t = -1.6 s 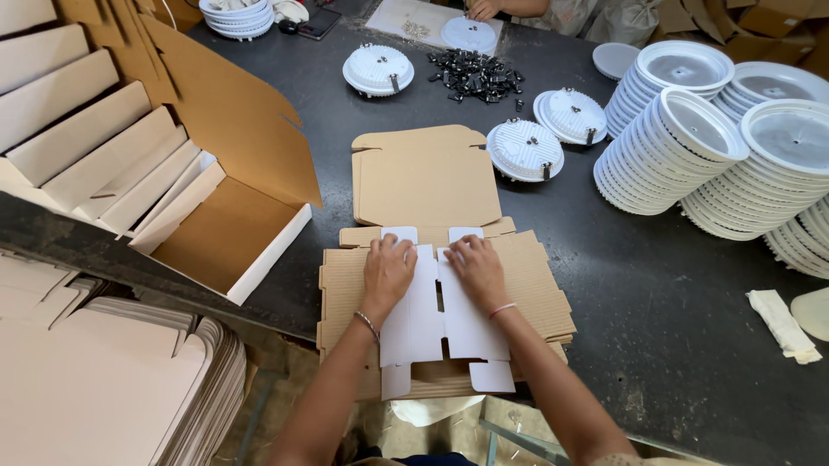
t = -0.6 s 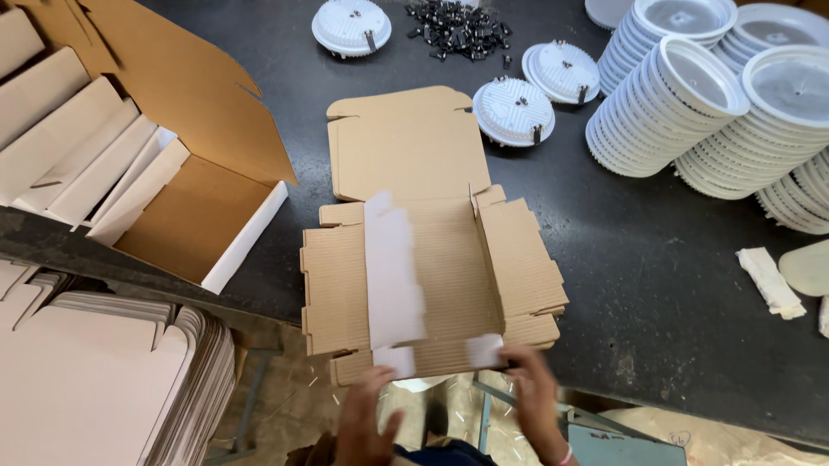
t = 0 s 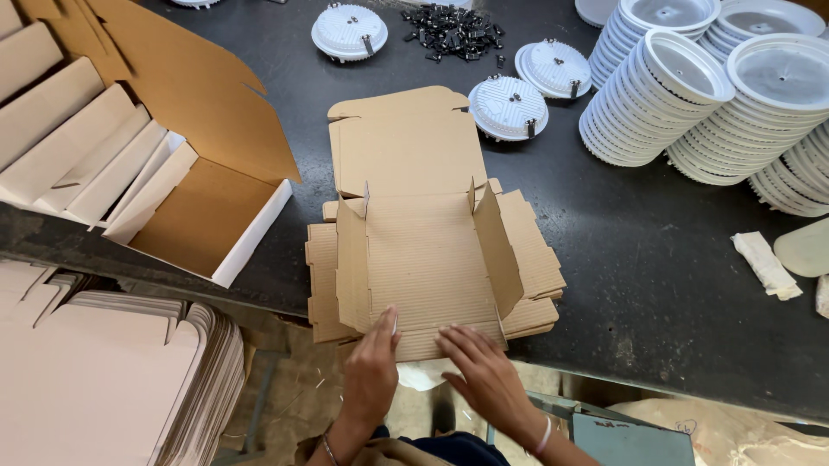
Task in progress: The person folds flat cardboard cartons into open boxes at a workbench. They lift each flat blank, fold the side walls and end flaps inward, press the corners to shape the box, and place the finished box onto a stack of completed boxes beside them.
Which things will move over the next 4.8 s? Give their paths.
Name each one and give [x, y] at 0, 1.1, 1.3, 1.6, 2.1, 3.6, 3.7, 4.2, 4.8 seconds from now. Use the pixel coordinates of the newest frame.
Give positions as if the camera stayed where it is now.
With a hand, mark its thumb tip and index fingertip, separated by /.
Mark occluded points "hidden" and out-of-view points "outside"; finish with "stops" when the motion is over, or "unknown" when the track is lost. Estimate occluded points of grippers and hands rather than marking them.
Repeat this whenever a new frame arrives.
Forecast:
white and brown cardboard carton: [421, 233] [419, 229] [423, 222] [428, 229] [428, 228] [452, 218] [451, 216] [427, 211] [451, 208]
left hand: [399, 334]/[392, 306] [342, 183]/[374, 194] [351, 188]/[368, 202] [370, 208]/[350, 190] [393, 220]/[376, 214] [446, 297]/[438, 286] [449, 293]/[439, 284] [390, 273]/[392, 244] [350, 252]/[358, 229]
right hand: [444, 378]/[440, 341] [464, 321]/[455, 317] [464, 318]/[455, 315] [445, 322]/[408, 306] [433, 328]/[416, 319] [468, 309]/[473, 304] [466, 305]/[475, 304] [538, 262]/[509, 238] [495, 295]/[485, 267]

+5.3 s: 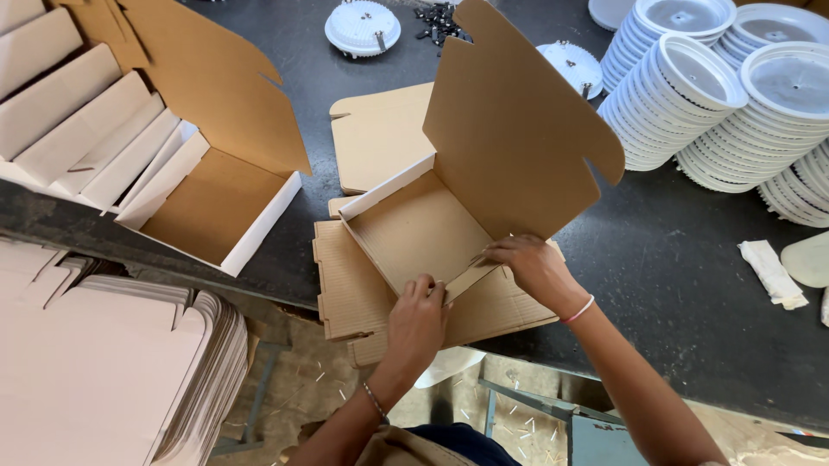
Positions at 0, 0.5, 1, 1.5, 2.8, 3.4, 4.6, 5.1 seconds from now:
white and brown cardboard carton: [460, 205] [468, 208] [466, 204] [464, 202] [200, 151] stops
white and brown cardboard carton: [363, 278] [363, 278] [363, 278] [363, 278] [363, 278] [429, 233] [436, 228] [424, 225]
left hand: [451, 302]/[443, 283] [422, 289]/[422, 283] [425, 267]/[411, 250] [451, 283]/[430, 280] [240, 211]/[240, 204] [326, 315]/[306, 298] [334, 302]/[305, 290] [445, 187]/[418, 153]
right hand: [513, 261]/[486, 254] [496, 268]/[481, 267] [481, 253]/[462, 233] [453, 285]/[463, 267] [432, 335]/[429, 325] [461, 312]/[468, 304] [561, 262]/[556, 245] [527, 281]/[520, 274]

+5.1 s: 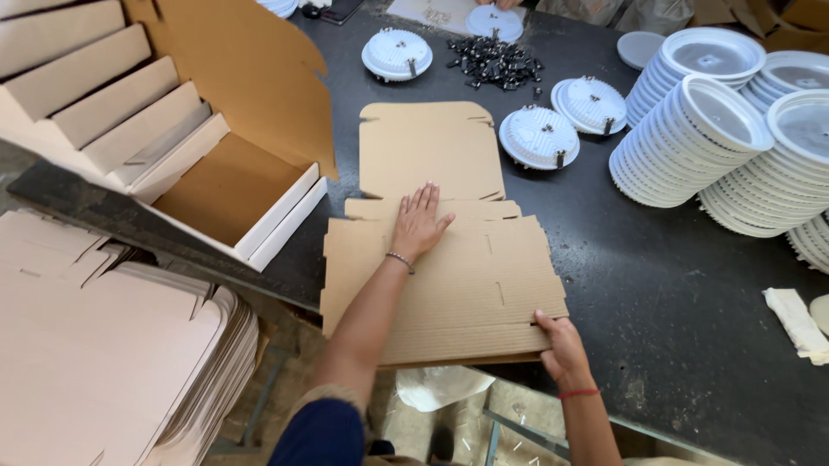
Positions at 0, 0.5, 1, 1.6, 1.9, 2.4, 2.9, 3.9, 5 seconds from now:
left hand: [462, 208]/[439, 174] [470, 246]/[456, 206] [467, 229]/[456, 205] [472, 398]/[472, 379] [374, 358]/[373, 339] [387, 330]/[379, 300] [459, 349]/[427, 306] [404, 243]/[404, 224] [360, 197]/[377, 200]
right hand: [537, 309]/[532, 301] [534, 311]/[529, 305] [530, 312]/[524, 306] [534, 308]/[529, 305] [562, 309]/[557, 302] [521, 314]/[530, 288] [445, 339]/[462, 307] [482, 247]/[497, 219] [526, 204]/[502, 215]

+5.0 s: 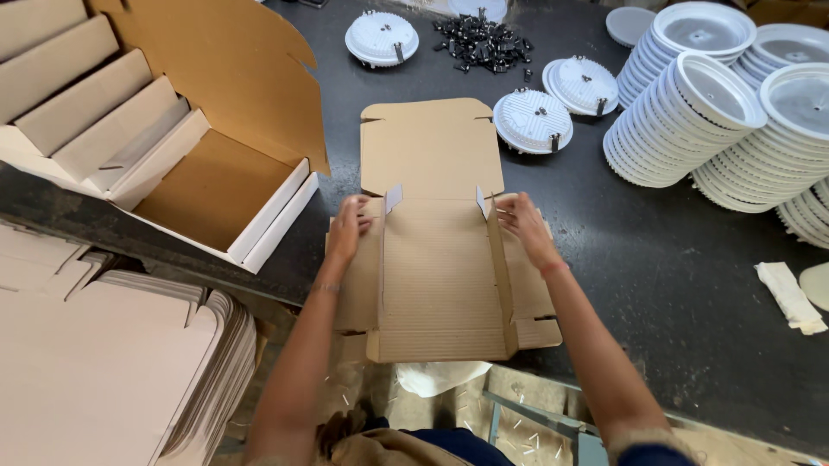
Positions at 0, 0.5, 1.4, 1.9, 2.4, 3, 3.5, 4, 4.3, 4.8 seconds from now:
white and brown cardboard carton: [437, 239] [441, 240] [440, 225] [440, 227] [447, 223] [452, 226] [444, 221] [467, 226] [470, 222] [471, 218]
left hand: [353, 191]/[370, 193] [412, 389]/[404, 361] [343, 274]/[352, 261] [367, 169]/[391, 178] [384, 190]/[374, 188] [413, 227]/[383, 216] [396, 230]/[369, 216] [479, 311]/[466, 296] [476, 309]/[465, 299] [417, 288]/[424, 258]
right hand: [522, 191]/[497, 203] [483, 374]/[491, 355] [483, 322]/[466, 310] [477, 318]/[466, 311] [470, 325]/[444, 306] [452, 332]/[451, 329] [406, 320]/[415, 296] [510, 328]/[499, 309] [491, 316]/[503, 316] [567, 264]/[539, 238]

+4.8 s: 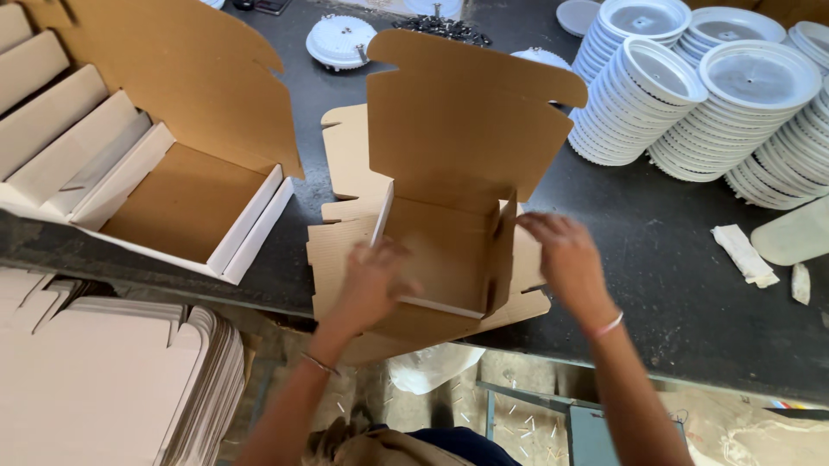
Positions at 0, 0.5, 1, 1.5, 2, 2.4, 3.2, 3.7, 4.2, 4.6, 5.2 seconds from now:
white and brown cardboard carton: [447, 210] [449, 210] [447, 208] [451, 209] [446, 209] [446, 210] [414, 213] [164, 138] [172, 158] stops
white and brown cardboard carton: [339, 252] [339, 252] [339, 252] [339, 252] [339, 252] [339, 252] [339, 252] [339, 252] [339, 252] [421, 225] [419, 223]
left hand: [402, 284]/[406, 253] [387, 265]/[387, 253] [430, 309]/[422, 310] [419, 291]/[413, 276] [438, 297]/[424, 282] [445, 293]/[421, 292] [404, 312]/[402, 303] [216, 230]/[213, 212] [304, 285]/[284, 269] [318, 315]/[297, 302] [307, 306]/[295, 290]
right hand: [542, 244]/[514, 222] [498, 278]/[481, 265] [492, 280]/[469, 276] [472, 260]/[453, 257] [463, 296]/[454, 272] [442, 296]/[455, 277] [419, 311]/[412, 280] [406, 332]/[403, 323] [456, 352]/[472, 346] [526, 270]/[545, 253] [554, 256]/[549, 245]

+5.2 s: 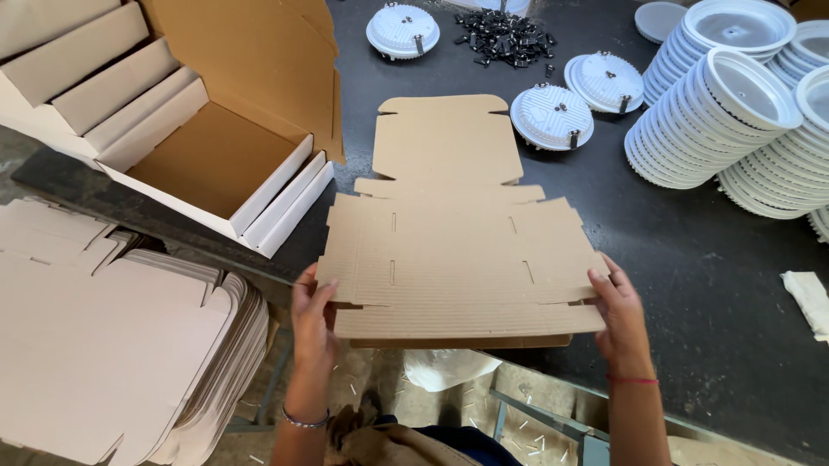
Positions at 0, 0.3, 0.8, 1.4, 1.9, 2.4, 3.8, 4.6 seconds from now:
left hand: [334, 288]/[325, 271] [359, 292]/[363, 275] [452, 322]/[427, 285] [398, 198]/[398, 209] [412, 221]/[405, 197] [437, 221]/[433, 209] [423, 354]/[422, 323] [357, 180]/[382, 178]
right hand: [593, 276]/[590, 262] [552, 290]/[546, 282] [446, 312]/[479, 276] [523, 210]/[511, 214] [493, 221]/[517, 203] [466, 226]/[483, 211] [491, 358]/[502, 344] [483, 317]/[474, 313]

